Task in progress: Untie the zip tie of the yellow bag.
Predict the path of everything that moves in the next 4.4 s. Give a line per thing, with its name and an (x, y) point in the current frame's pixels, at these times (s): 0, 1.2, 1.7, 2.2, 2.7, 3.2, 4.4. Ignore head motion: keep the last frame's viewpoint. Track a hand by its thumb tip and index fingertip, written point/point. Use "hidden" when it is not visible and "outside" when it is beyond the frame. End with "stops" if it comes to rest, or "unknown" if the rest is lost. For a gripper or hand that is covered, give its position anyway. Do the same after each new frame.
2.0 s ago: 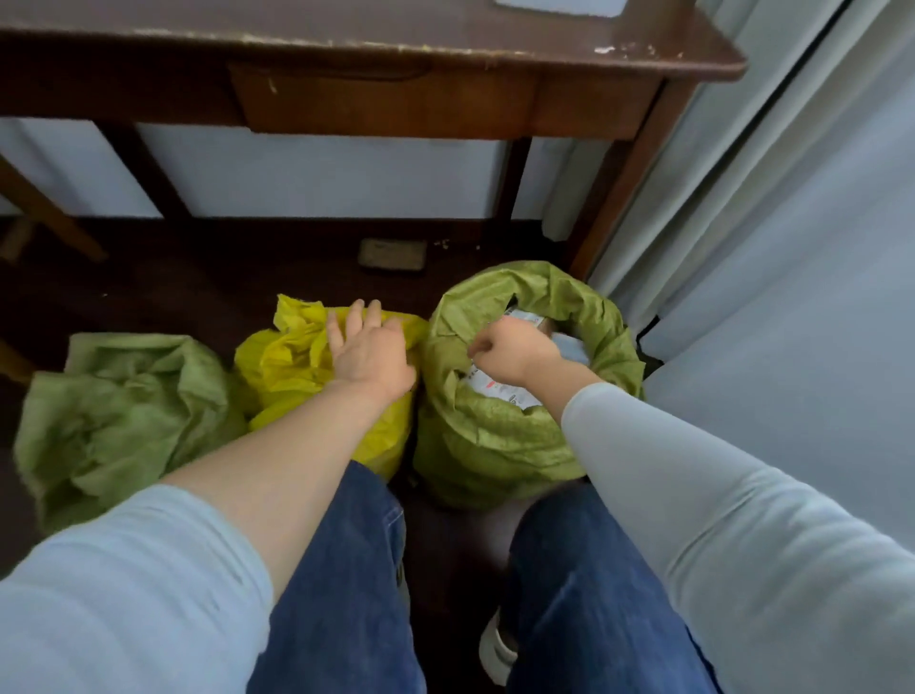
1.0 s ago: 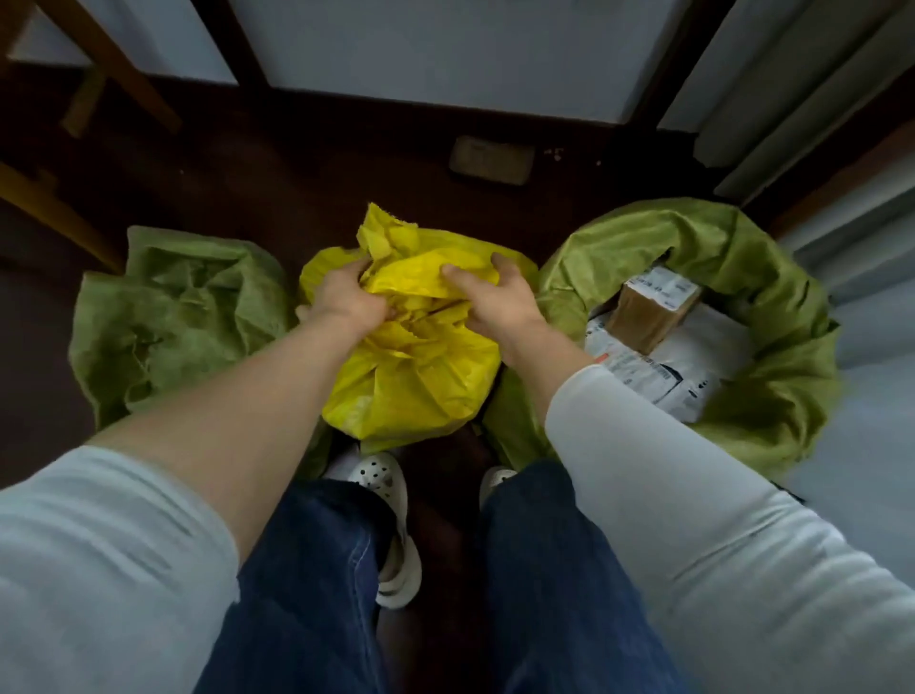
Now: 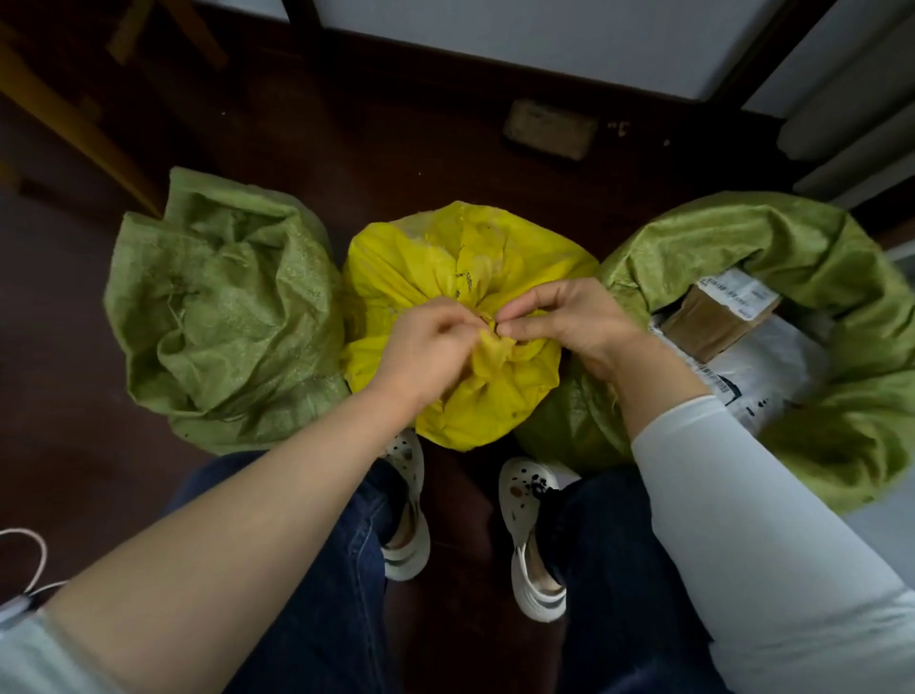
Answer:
yellow woven bag: (466, 322) (463, 322) (460, 307) (458, 305) (455, 289) (462, 295) (462, 306)
white zip tie: (490, 325) (490, 325) (490, 325) (490, 325) (490, 325) (490, 325) (454, 278)
left hand: (472, 331)/(489, 331) (480, 360)/(459, 331) (530, 314)/(486, 236) (447, 254)/(440, 239) (428, 233)/(409, 213) (482, 302)/(477, 229) (469, 268)/(481, 233)
right hand: (499, 338)/(500, 320) (470, 335)/(486, 321) (503, 294)/(492, 293) (488, 290)/(496, 241) (462, 225)/(470, 256) (501, 220)/(520, 250) (466, 276)/(470, 274)

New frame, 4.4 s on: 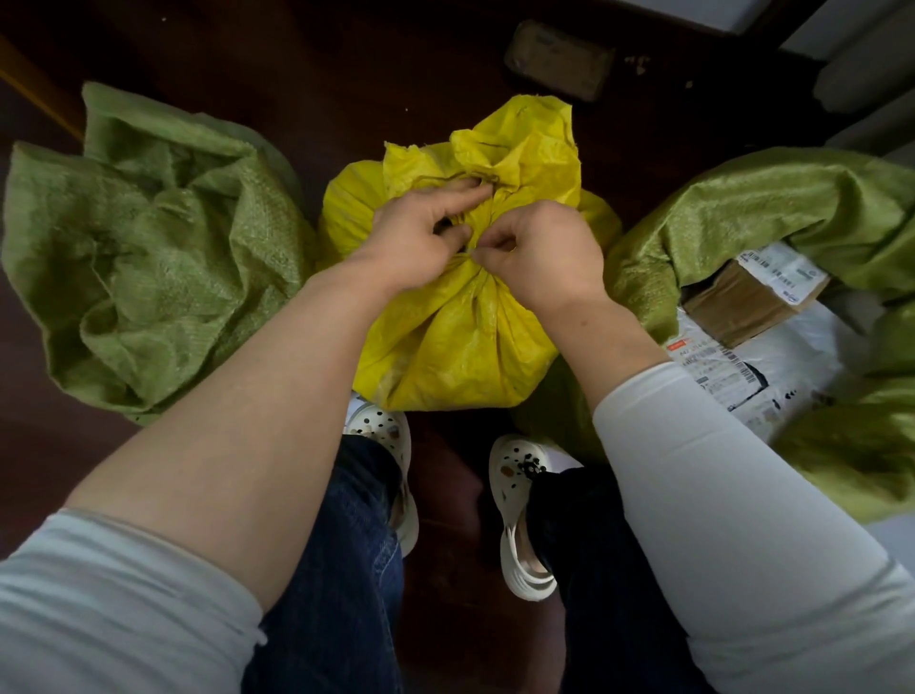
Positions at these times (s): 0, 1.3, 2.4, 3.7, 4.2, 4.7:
white zip tie: (469, 256) (478, 260) (468, 243) (470, 232) (469, 228) (477, 227)
left hand: (477, 234)/(491, 189) (477, 276)/(466, 277) (469, 245)/(461, 243) (469, 235)/(462, 227) (470, 235)/(466, 229) (475, 225)/(472, 226)
right hand: (473, 244)/(476, 242) (494, 253)/(487, 258) (477, 247)/(473, 247) (484, 224)/(484, 216) (476, 231)/(469, 233) (485, 237)/(478, 238)

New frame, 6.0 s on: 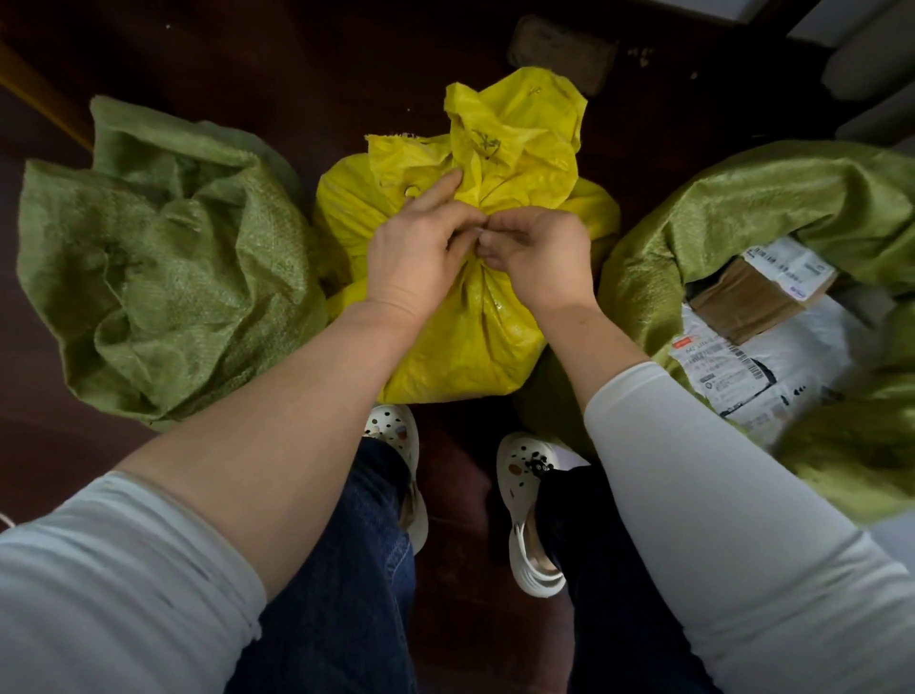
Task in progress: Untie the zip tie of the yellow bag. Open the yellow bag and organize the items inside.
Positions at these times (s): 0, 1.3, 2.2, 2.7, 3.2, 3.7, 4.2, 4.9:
yellow woven bag: (463, 265) (463, 262) (481, 266) (513, 273) stops
white zip tie: (479, 229) (481, 218) (681, 182) hidden hidden hidden hidden hidden
left hand: (481, 232)/(482, 223) (473, 215)/(472, 206) (535, 221)/(484, 119) unknown
right hand: (485, 237)/(481, 232) (487, 229)/(483, 232) (798, 144)/(825, 143) unknown

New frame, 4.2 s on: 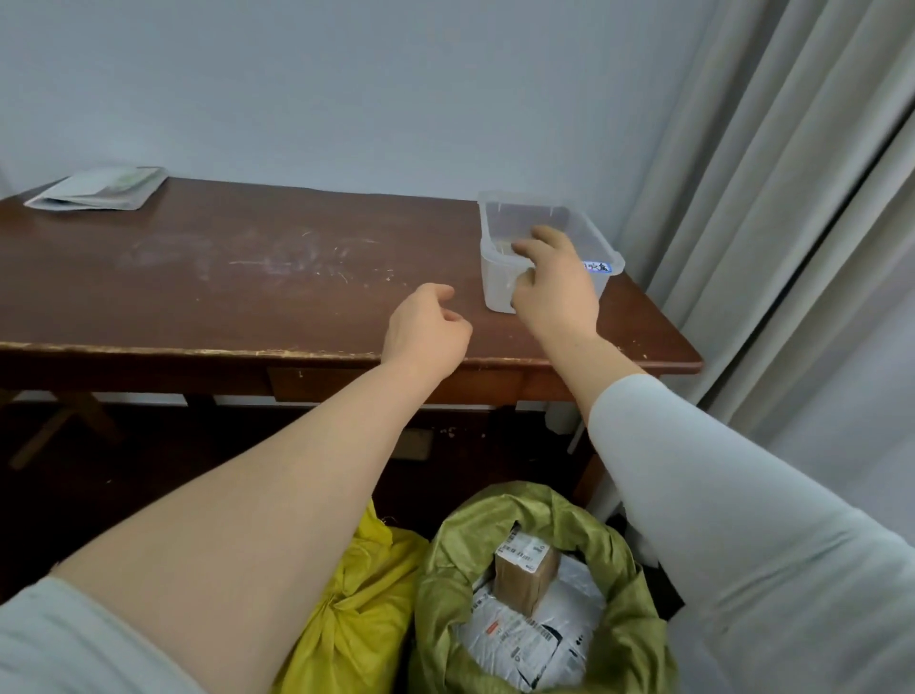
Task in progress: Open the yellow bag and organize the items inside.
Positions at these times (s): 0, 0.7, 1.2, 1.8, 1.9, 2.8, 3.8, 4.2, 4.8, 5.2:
yellow woven bag: (357, 612) (357, 612) (317, 622) (321, 625) (322, 625) (311, 611) (342, 627) (310, 626) (304, 631) (311, 625)
left hand: (454, 314)/(446, 280) (297, 529)/(300, 524) (313, 562)/(313, 569) (289, 588)/(257, 596) (294, 603)/(262, 602) (205, 542)/(201, 589) (220, 586)/(226, 570) (285, 596)/(196, 530) (199, 614)/(198, 625) (105, 629)/(102, 675)
right hand: (538, 276)/(516, 247) (384, 518)/(380, 507) (339, 563)/(344, 577) (365, 573)/(371, 516) (349, 572)/(369, 551) (318, 639)/(330, 517) (427, 525)/(425, 508) (375, 581)/(441, 492) (416, 565)/(430, 584) (466, 602)/(469, 601)

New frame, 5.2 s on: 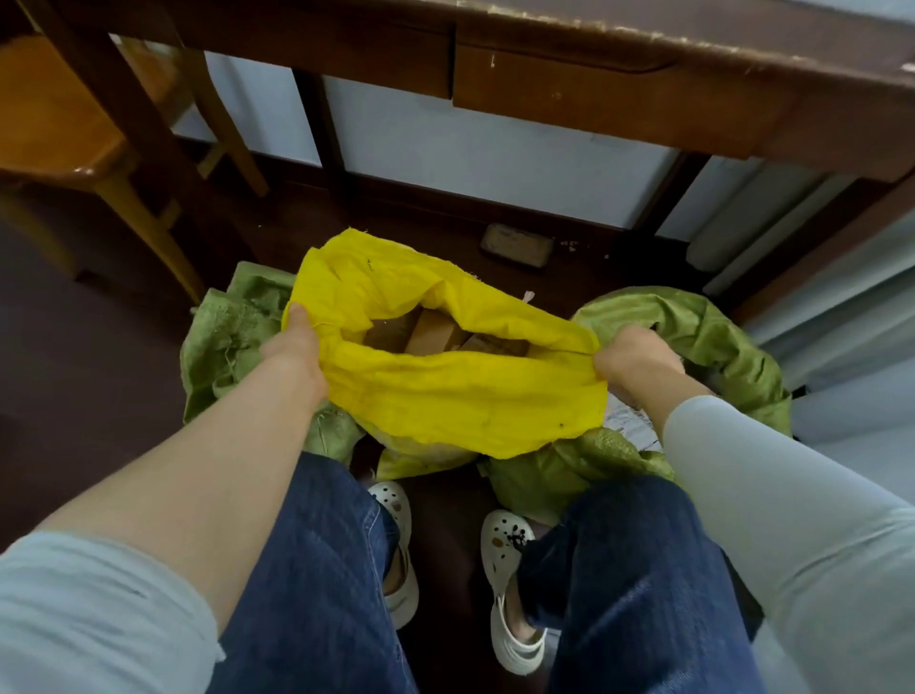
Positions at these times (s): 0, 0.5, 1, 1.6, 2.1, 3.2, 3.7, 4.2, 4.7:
yellow woven bag: (446, 358) (436, 359) (464, 370) (471, 387) (471, 369) (463, 364) (458, 361) (462, 352) (472, 354)
left hand: (299, 298)/(295, 338) (416, 305)/(333, 243) (347, 351)/(337, 294) (370, 291)/(364, 313) (338, 302)/(321, 296) (332, 353)/(357, 351) unknown
right hand: (612, 364)/(613, 366) (447, 302)/(446, 257) (511, 266)/(499, 253) (479, 264)/(496, 269) (379, 417)/(402, 394) (481, 394)/(518, 420) (532, 409)/(523, 391) (519, 349)/(608, 347) (544, 375)/(545, 350)

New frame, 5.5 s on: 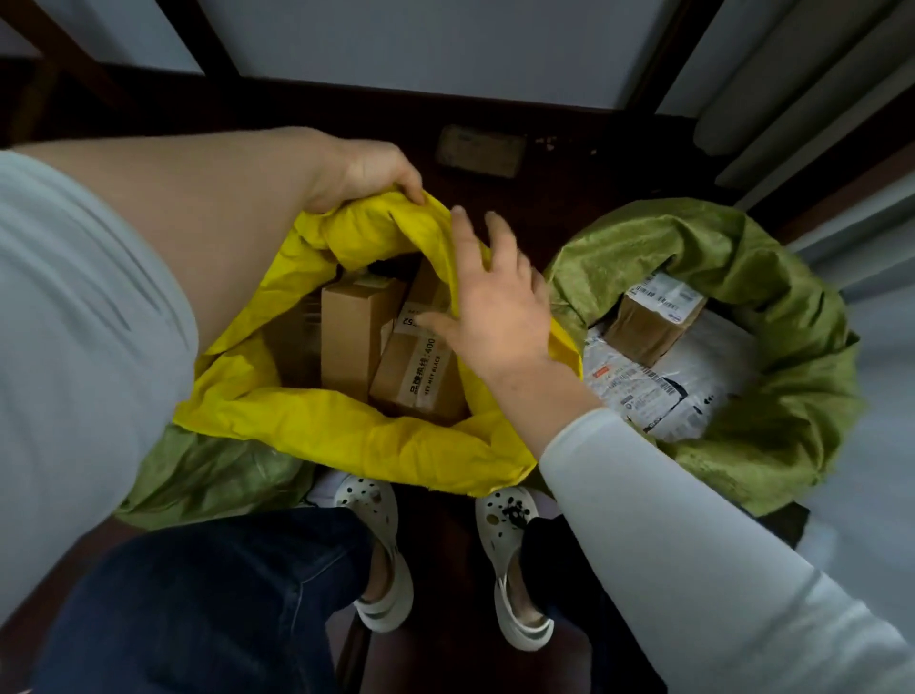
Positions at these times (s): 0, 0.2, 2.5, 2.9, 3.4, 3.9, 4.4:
yellow woven bag: (386, 346) (389, 336) (363, 341) (389, 339) (405, 335) (422, 347) (388, 338)
right hand: (438, 297)/(465, 207) (480, 262)/(467, 242) (491, 323)/(507, 316) (362, 291)/(312, 231) (350, 299)/(319, 263) (315, 232)/(356, 246) (459, 299)/(482, 231)

